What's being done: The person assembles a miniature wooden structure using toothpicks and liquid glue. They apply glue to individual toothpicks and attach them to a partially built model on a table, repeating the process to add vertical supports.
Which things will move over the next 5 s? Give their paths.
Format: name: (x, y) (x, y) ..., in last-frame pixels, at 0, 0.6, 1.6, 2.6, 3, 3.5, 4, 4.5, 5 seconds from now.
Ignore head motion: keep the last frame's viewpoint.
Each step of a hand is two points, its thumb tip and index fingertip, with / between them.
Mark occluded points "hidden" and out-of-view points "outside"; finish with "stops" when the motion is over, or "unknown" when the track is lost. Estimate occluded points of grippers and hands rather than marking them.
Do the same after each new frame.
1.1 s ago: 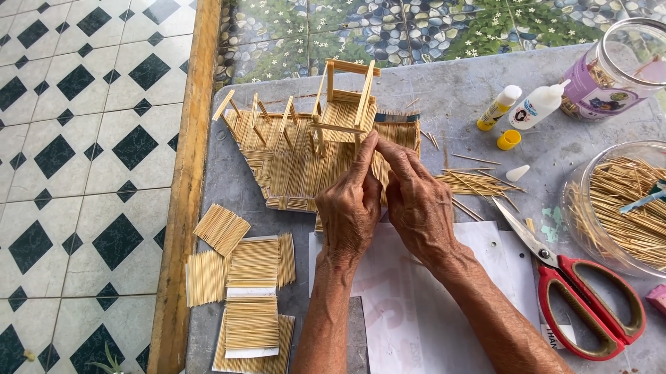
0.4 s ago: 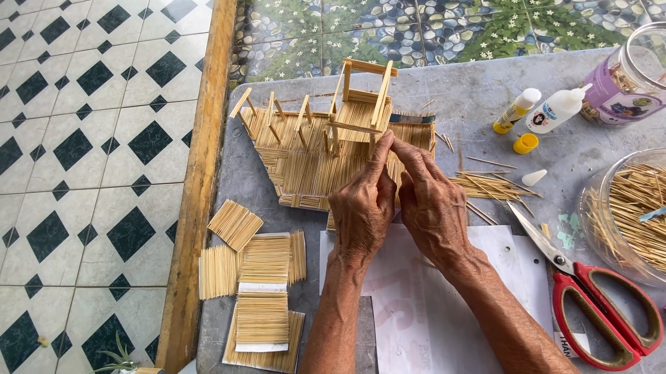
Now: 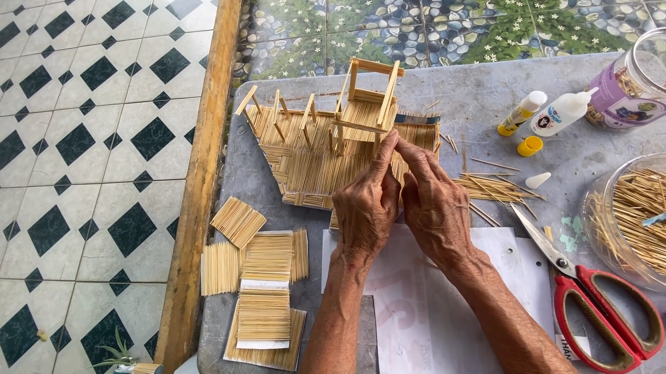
left hand: (391, 169)/(398, 135) (390, 169)/(396, 136) (390, 170)/(394, 136) (390, 170)/(393, 136) (385, 170)/(394, 135) (376, 172)/(394, 142) (370, 173)/(384, 148) (368, 170)/(384, 147) (325, 172)/(327, 152)
right hand: (412, 179)/(392, 142) (410, 179)/(392, 143) (409, 178)/(390, 142) (410, 178)/(391, 141) (406, 180)/(391, 142) (409, 178)/(392, 139) (409, 174)/(393, 135) (409, 171)/(398, 133) (487, 147)/(481, 125)

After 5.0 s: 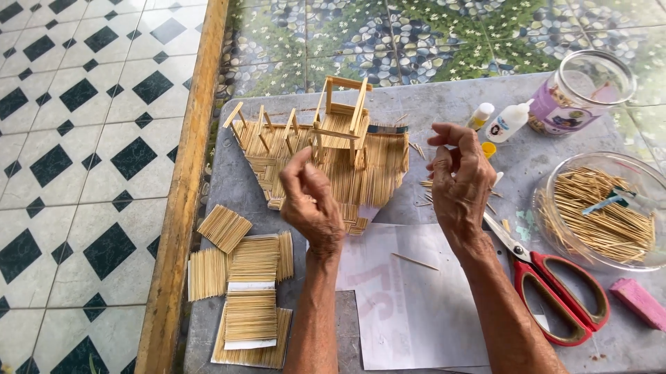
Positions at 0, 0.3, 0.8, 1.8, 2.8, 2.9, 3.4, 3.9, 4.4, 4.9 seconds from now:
miniature toothpick house model: (327, 163) (327, 163) (327, 163) (327, 163) (328, 160) (327, 161) (329, 156) (319, 155) (313, 159) (315, 163)
left hand: (307, 173)/(308, 155) (259, 176)/(240, 161) (233, 188)/(214, 175) (266, 228)/(236, 211) (265, 208)/(241, 202) (263, 201)/(238, 195) (258, 182)/(235, 175) (249, 159)/(227, 148) (241, 138)/(226, 130) (204, 134)/(192, 124)
right hand: (444, 147)/(437, 129) (438, 155)/(435, 127) (428, 162)/(426, 130) (432, 170)/(431, 130) (430, 158)/(428, 113) (431, 156)/(426, 112) (432, 157)/(423, 121) (426, 173)/(408, 136) (419, 192)/(395, 146) (412, 199)/(386, 151)

